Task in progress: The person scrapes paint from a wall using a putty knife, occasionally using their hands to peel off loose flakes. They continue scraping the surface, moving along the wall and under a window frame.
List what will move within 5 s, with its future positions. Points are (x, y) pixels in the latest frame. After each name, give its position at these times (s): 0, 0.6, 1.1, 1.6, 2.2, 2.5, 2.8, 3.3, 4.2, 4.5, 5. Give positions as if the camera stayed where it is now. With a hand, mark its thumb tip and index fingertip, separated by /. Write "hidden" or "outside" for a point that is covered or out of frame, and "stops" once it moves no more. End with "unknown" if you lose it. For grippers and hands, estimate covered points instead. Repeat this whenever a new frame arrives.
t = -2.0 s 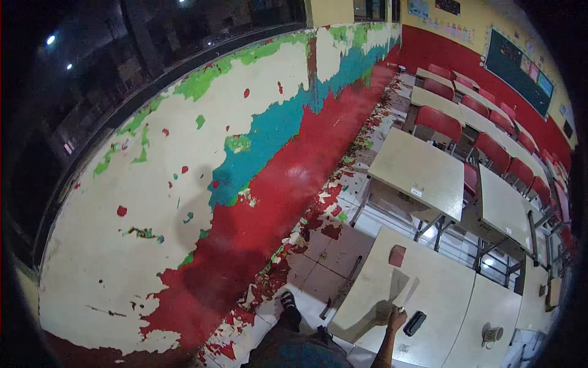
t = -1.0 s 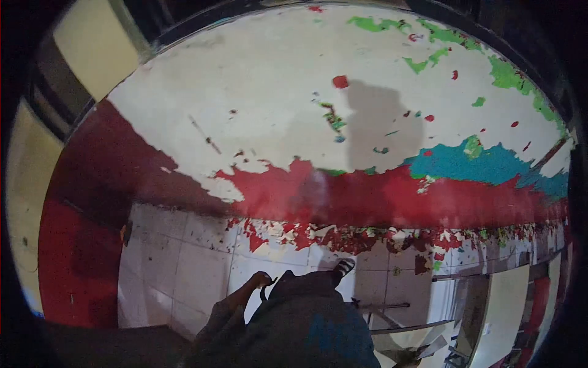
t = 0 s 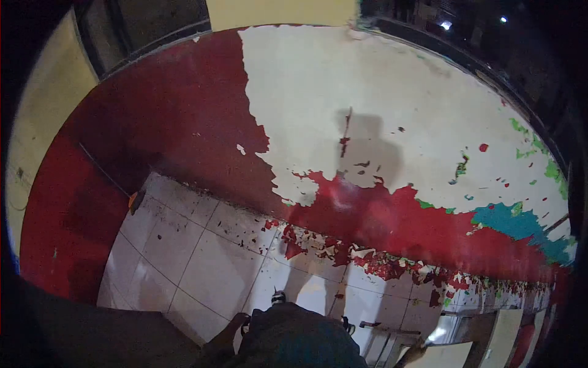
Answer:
metal putty knife: (432, 339) (311, 171) (265, 133) (299, 154) (272, 167) (272, 168) (280, 171) (265, 149) (281, 65) (285, 76) (280, 97)
left hand: (252, 317)/(251, 319) (241, 187)/(245, 187) (237, 150)/(238, 150) (234, 155)/(236, 156) (235, 147)/(237, 148) (231, 150)/(233, 150) (226, 147)/(228, 148) (226, 112)/(228, 110) (215, 63)/(214, 52) stops
right hand: (421, 339)/(419, 345) (318, 188)/(320, 180) (279, 143)/(281, 137) (300, 162)/(302, 158) (279, 175)/(284, 173) (282, 176)/(287, 174) (286, 177)/(289, 177) (272, 160)/(279, 157) (278, 75)/(285, 66) (280, 88)/(286, 78) (279, 107)/(286, 97)

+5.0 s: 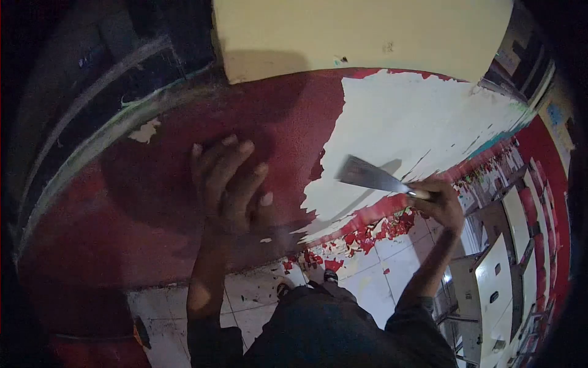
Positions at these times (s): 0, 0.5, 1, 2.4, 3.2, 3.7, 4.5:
metal putty knife: (384, 181) (310, 191) (364, 169) (379, 179) (320, 204) (328, 209) (369, 202)
left hand: (267, 192)/(265, 165) (252, 206)/(255, 178) (206, 217)/(197, 197) (219, 215)/(213, 192) (223, 210)/(218, 191) (226, 205)/(225, 192) (247, 207)/(247, 197)
right hand: (406, 202)/(403, 183) (357, 199)/(351, 180) (392, 192)/(388, 170) (392, 199)/(388, 183) (358, 211)/(354, 195) (361, 212)/(360, 198) (375, 212)/(378, 205)

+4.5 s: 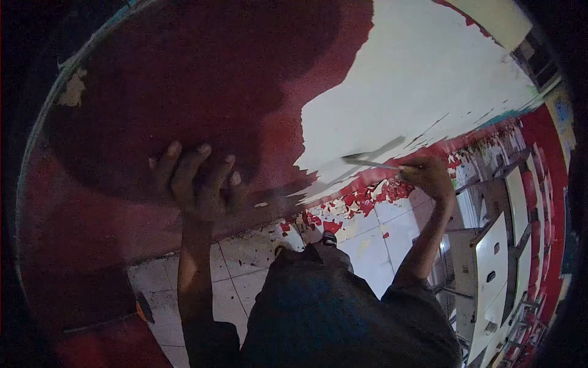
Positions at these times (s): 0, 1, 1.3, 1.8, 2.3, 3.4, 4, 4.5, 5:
metal putty knife: (379, 165) (316, 194) (309, 195) (308, 201) (356, 236) (457, 140) (463, 141) (463, 142) (441, 149)
left hand: (231, 174)/(231, 160) (237, 168)/(234, 158) (239, 169)/(235, 157) (236, 172)/(228, 160) (291, 174)/(239, 159) (398, 206)/(390, 198) (435, 118)/(438, 99) (440, 120)/(440, 100) (441, 120)/(444, 101)
right hand: (386, 177)/(389, 168) (334, 199)/(337, 197) (328, 200)/(327, 197) (318, 210)/(320, 207) (361, 240)/(361, 237) (466, 142)/(464, 142) (471, 142)/(468, 141) (466, 144)/(465, 144) (454, 149)/(453, 147)

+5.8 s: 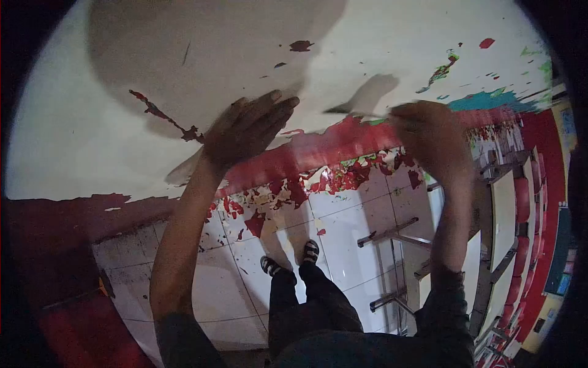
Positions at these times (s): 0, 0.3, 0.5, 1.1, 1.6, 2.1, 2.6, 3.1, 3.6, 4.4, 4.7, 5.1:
metal putty knife: (363, 113) (367, 114) (345, 117) (345, 108) (371, 112) (325, 130) (317, 137) (326, 134) (321, 139) (306, 138) (306, 138) (321, 134)
right hand: (382, 125)/(384, 125) (393, 125)/(395, 127) (384, 120)/(381, 119) (378, 118)/(375, 111) (391, 124)/(391, 123) (355, 130)/(354, 128) (355, 145)/(350, 135) (367, 141)/(364, 132) (359, 143)/(355, 135) (323, 138)/(321, 132) (325, 138)/(324, 134) (346, 133)/(344, 130)

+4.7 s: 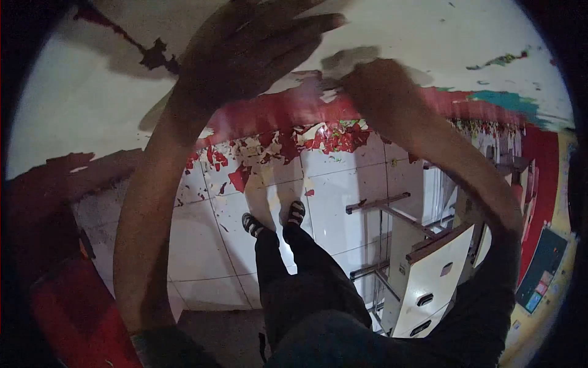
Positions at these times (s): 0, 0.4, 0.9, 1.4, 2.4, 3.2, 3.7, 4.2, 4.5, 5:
metal putty knife: (329, 84) (350, 82) (373, 90) (376, 96) (328, 95) (343, 94) (343, 98) (335, 102) (334, 103) (327, 104)
left hand: (304, 49)/(322, 23) (305, 51)/(322, 24) (304, 50)/(316, 26) (296, 45)/(311, 36) (292, 46)/(308, 35) (296, 55)/(309, 33) (295, 48)/(308, 36) (296, 46)/(310, 36) (296, 46)/(308, 38) (285, 47)/(309, 28)
right hand: (356, 88)/(355, 83) (387, 89)/(382, 84) (414, 110)/(407, 94) (394, 116)/(394, 103) (367, 115)/(366, 101) (366, 117)/(364, 109) (364, 118)/(361, 111) (347, 122)/(343, 120) (342, 123)/(339, 119) (329, 133)/(333, 122)

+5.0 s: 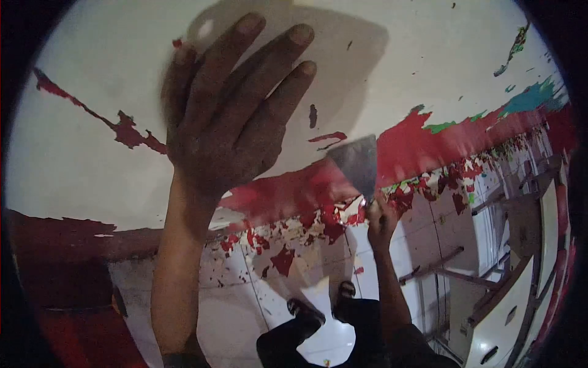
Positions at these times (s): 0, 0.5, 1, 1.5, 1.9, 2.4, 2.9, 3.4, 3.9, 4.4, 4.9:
metal putty knife: (362, 173) (346, 147) (355, 171) (353, 177) (330, 176) (308, 178) (308, 192) (315, 195) (329, 188) (365, 176) (372, 166)
left hand: (275, 101)/(302, 68) (270, 152)/(294, 133) (294, 170)/(297, 150) (295, 171)/(300, 153) (246, 183)/(231, 176) (234, 178)/(216, 171) stops
right hand: (369, 207)/(372, 192) (346, 195)/(353, 175) (354, 199)/(365, 176) (355, 199)/(367, 176) (330, 206)/(338, 184) (314, 204)/(317, 186) (311, 210)/(316, 191) (316, 216)/(326, 195) (330, 206)/(346, 183) (366, 202)/(372, 184) (372, 193)/(380, 172)

